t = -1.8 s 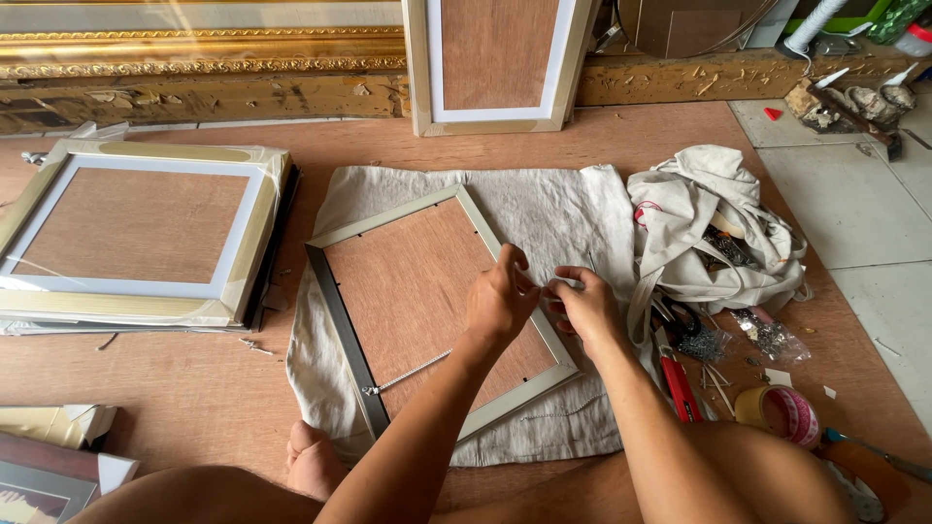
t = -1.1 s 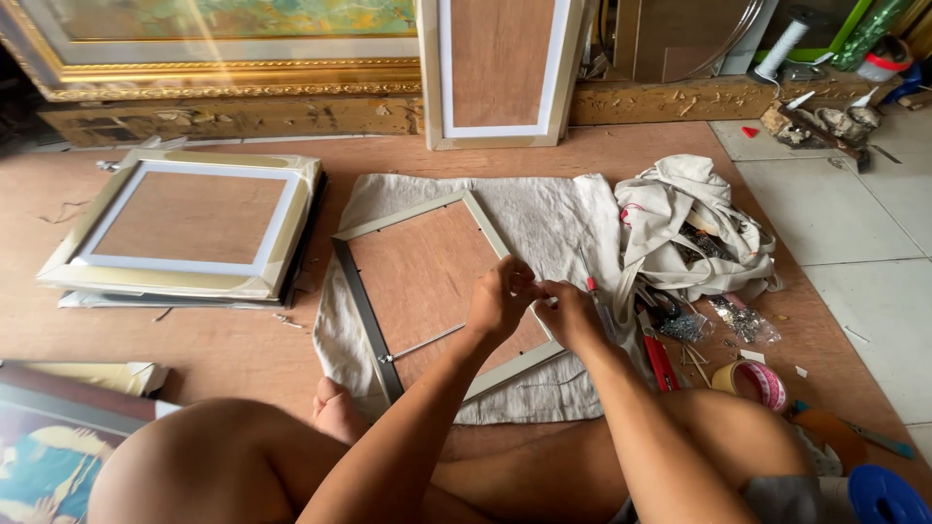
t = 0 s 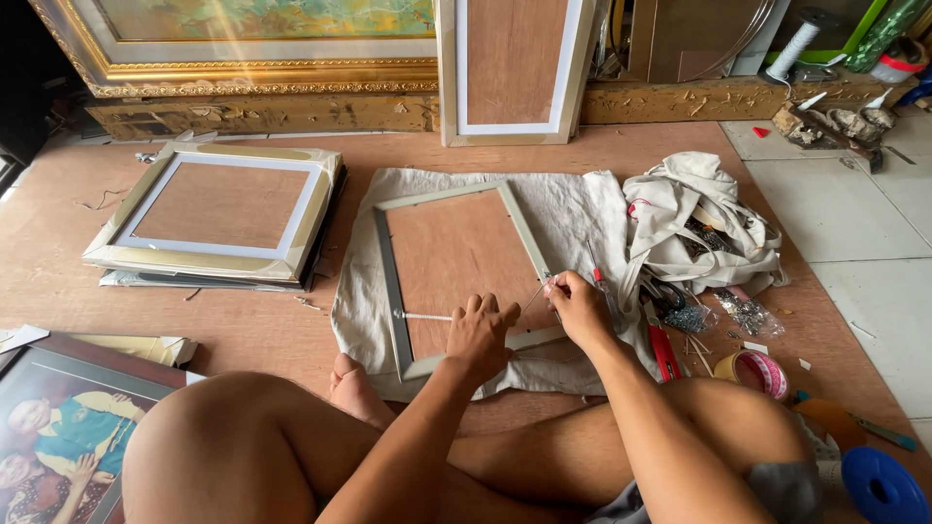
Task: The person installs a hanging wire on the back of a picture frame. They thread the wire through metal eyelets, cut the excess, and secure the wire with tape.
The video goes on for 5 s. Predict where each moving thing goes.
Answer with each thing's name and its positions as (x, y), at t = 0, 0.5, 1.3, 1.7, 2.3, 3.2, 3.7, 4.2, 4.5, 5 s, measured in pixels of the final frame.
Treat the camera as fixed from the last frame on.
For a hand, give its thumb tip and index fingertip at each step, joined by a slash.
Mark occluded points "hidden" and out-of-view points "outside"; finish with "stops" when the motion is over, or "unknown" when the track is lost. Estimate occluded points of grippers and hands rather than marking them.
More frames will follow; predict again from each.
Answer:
white hanging wire: (449, 319) (443, 313) (444, 323) (446, 323) (466, 298) stops
left hand: (512, 357)/(510, 326) (499, 362)/(501, 334) (491, 362)/(499, 342) (496, 362)/(501, 340) (536, 288)/(538, 287) (537, 293)/(535, 287) (535, 295)/(526, 284) (537, 280)/(531, 276) (534, 287)/(529, 279) (541, 295)/(541, 285)
right hand: (549, 290)/(548, 289) (546, 294)/(545, 296) (552, 290)/(552, 287) (565, 290)/(568, 292) (555, 267)/(553, 273) (547, 289)/(539, 292) (544, 285)/(534, 278) (547, 286)/(540, 252) (545, 289)/(549, 253) (553, 279)/(555, 271)

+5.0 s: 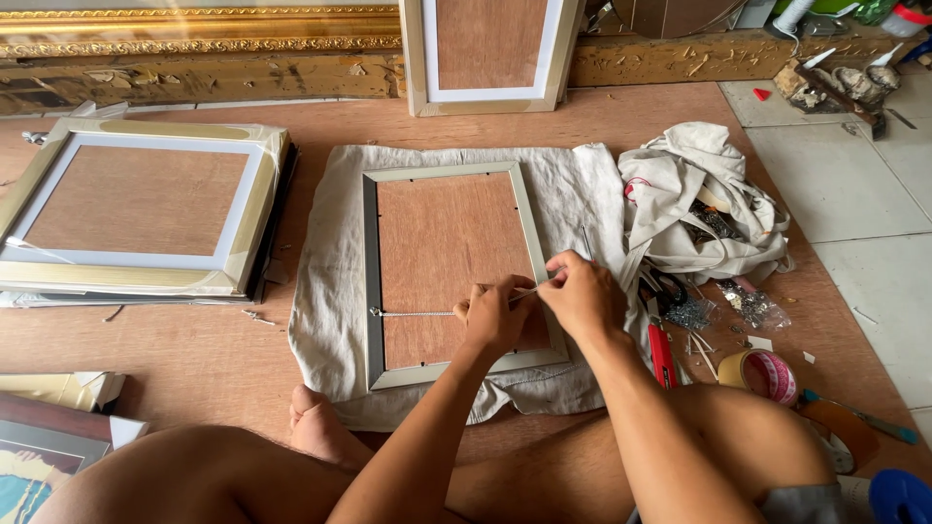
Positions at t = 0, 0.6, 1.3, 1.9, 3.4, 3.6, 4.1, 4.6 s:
red utility knife: (660, 354) (660, 354) (660, 354) (660, 354) (544, 333) (539, 326) (534, 328) (530, 324)
left hand: (533, 301)/(532, 288) (542, 307)/(535, 306) (544, 318)/(519, 334) (541, 326)/(518, 343) (507, 293)/(504, 289) stops
right hand: (547, 284)/(549, 273) (544, 275)/(541, 278) (549, 269)/(537, 266) (505, 296)/(512, 311) (527, 330)/(541, 335) (527, 326)/(541, 337) (516, 326)/(531, 336) (518, 327)/(530, 337)

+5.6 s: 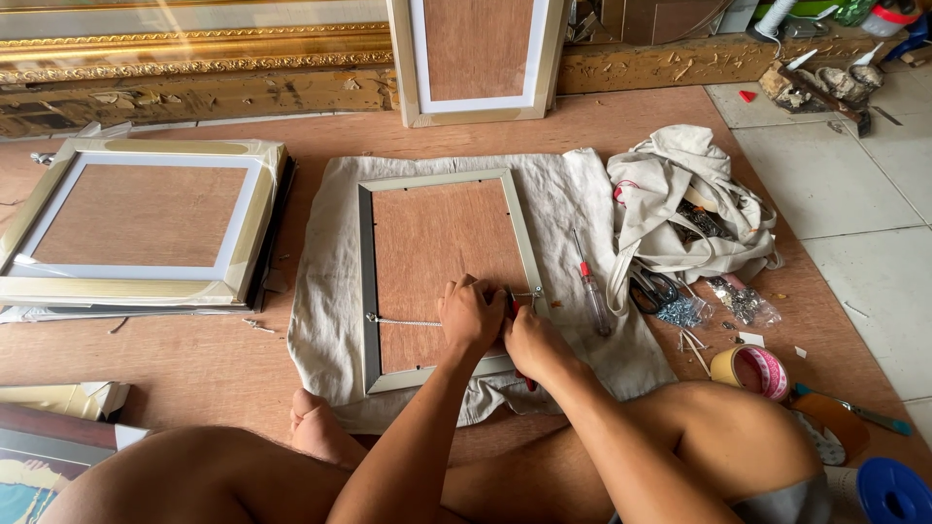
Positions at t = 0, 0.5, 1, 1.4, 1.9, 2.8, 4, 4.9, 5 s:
white hanging wire: (435, 323) (435, 325) (438, 329) (444, 330) (474, 335) (435, 330) stops
red utility knife: (518, 323) (515, 323) (565, 309) (588, 322) (591, 343) stops
brown tape roll: (830, 426) (830, 426) (830, 426) (830, 426) (830, 426) (844, 429) (479, 388) (494, 328) (496, 324)
left hand: (502, 297)/(496, 299) (499, 294)/(494, 297) (493, 279)/(492, 284) (507, 292)/(503, 298) (375, 289)/(379, 289) (924, 488)/(874, 453) (481, 420)/(469, 414) (497, 398)/(508, 385) (492, 392)/(503, 384)
right hand: (501, 321)/(519, 330) (500, 332)/(520, 339) (545, 305)/(569, 299) (544, 306)/(556, 276) (527, 307)/(530, 298) outside (489, 391)/(491, 352) (496, 386)/(506, 311) (499, 383)/(509, 316)

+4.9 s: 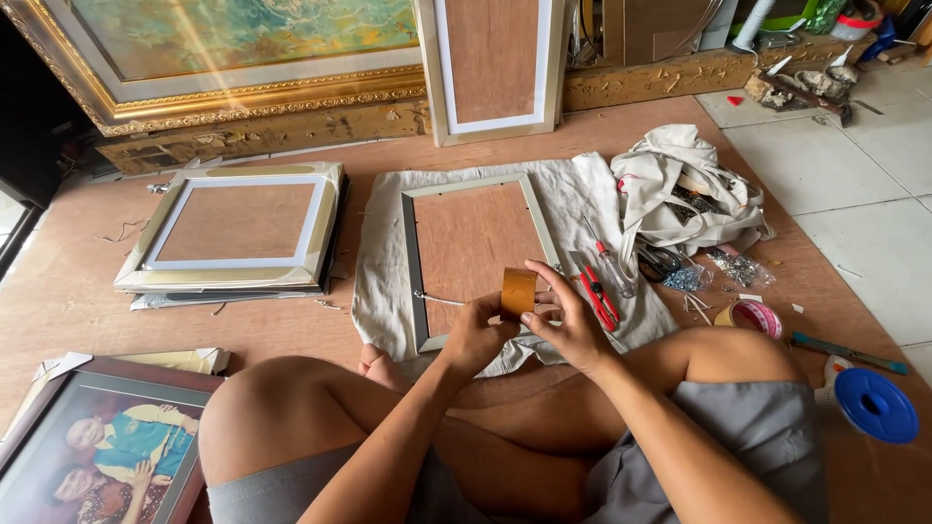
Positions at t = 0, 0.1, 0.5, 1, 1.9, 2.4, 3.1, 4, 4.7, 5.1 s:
brown tape roll: (517, 293) (519, 290) (498, 291) (497, 301) (498, 306) (497, 305) (500, 317) stops
left hand: (521, 329)/(529, 319) (517, 324)/(525, 318) (511, 322)/(508, 322) (513, 330)/(506, 331) (512, 335)/(502, 338) (509, 333)/(503, 334) (513, 342)/(508, 345) (519, 334)/(512, 342) (517, 334)/(504, 331) (517, 334)/(506, 333)
right hand: (519, 317)/(525, 261) (522, 318)/(527, 264) (524, 308)/(519, 287) (517, 323)/(519, 297) (513, 322)/(515, 304) (513, 320)/(510, 296) (521, 320)/(531, 324) (519, 306)/(522, 309) (521, 305)/(523, 307) (509, 305)/(513, 296)

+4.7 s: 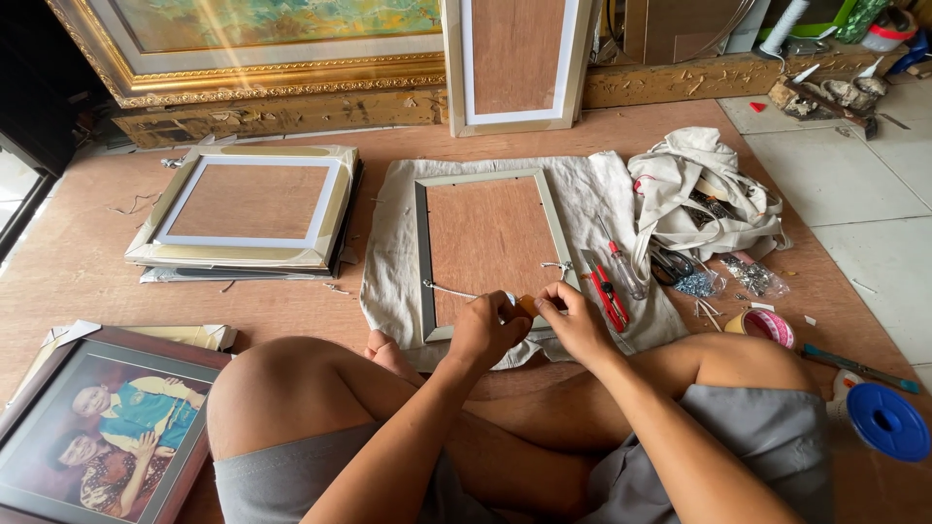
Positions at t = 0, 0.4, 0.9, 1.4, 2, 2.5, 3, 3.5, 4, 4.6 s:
red utility knife: (609, 297) (609, 297) (609, 297) (609, 297) (609, 297) (609, 297) (603, 293) (582, 286) (553, 306) (545, 307)
brown tape roll: (511, 310) (517, 311) (517, 313) (523, 332) (520, 339) (516, 341) (510, 329) (503, 320) stops
small piece of brown tape: hidden hidden hidden (532, 303) (525, 307) (524, 309) (514, 297) (505, 288) stops
left hand: (528, 327)/(515, 324) (528, 328)/(517, 326) (532, 326)/(520, 327) (536, 324)/(509, 305) (538, 320)/(526, 294) (532, 319)/(532, 301) (522, 315)/(519, 289) (514, 310)/(506, 278) (509, 306)/(504, 276) (514, 313)/(508, 280)
right hand: (533, 299)/(534, 301) (521, 297)/(525, 289) (532, 293)/(531, 294) (530, 293)/(528, 293) (529, 300)/(534, 276) (539, 296)/(540, 275) (600, 296)/(612, 278) (592, 306)/(596, 292) (554, 323)/(545, 299) (545, 323)/(538, 305)

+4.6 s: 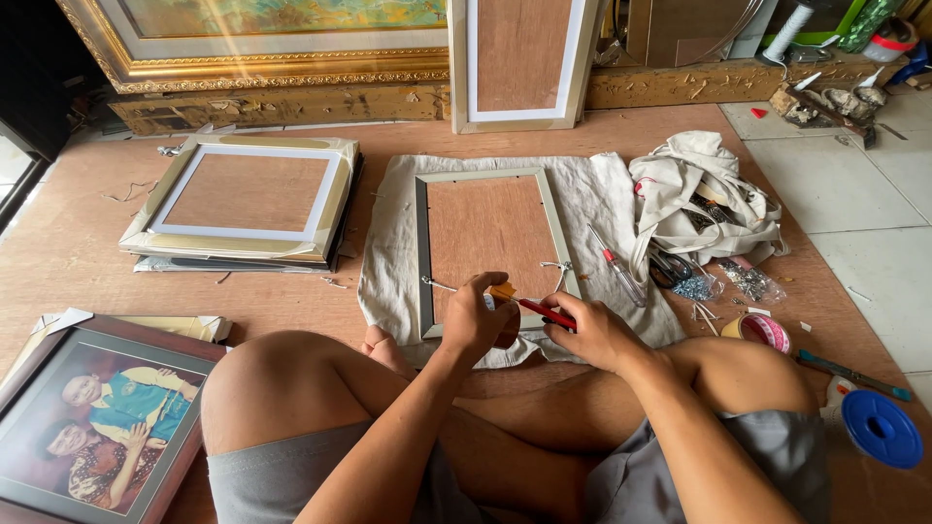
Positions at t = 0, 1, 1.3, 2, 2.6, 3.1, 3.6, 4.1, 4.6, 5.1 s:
red utility knife: (548, 313) (547, 315) (549, 314) (589, 296) hidden hidden hidden hidden hidden (614, 331)
brown tape roll: (502, 322) (502, 324) (500, 323) (498, 364) (486, 368) (515, 366) stops
small piece of brown tape: (501, 290) (502, 293) (497, 292) (515, 306) (544, 305) (544, 302) (538, 304) (536, 304) (542, 298) (566, 226)
left hand: (515, 319)/(510, 285) (512, 314)/(506, 283) (510, 311)/(505, 280) (520, 332)/(519, 297) (531, 323)/(532, 278) (524, 313)/(524, 301) (525, 306)/(526, 307) (522, 304)/(523, 306) (508, 294)/(516, 297) (520, 258)/(524, 268)
right hand: (547, 329)/(539, 311) (543, 330)/(540, 314) (547, 332)/(543, 316) (582, 313)/(591, 312) (569, 278)/(560, 289) (552, 295)/(554, 307) (544, 297)/(545, 305) (542, 299)/(543, 307) (547, 289)/(548, 301) (574, 228)/(573, 229)

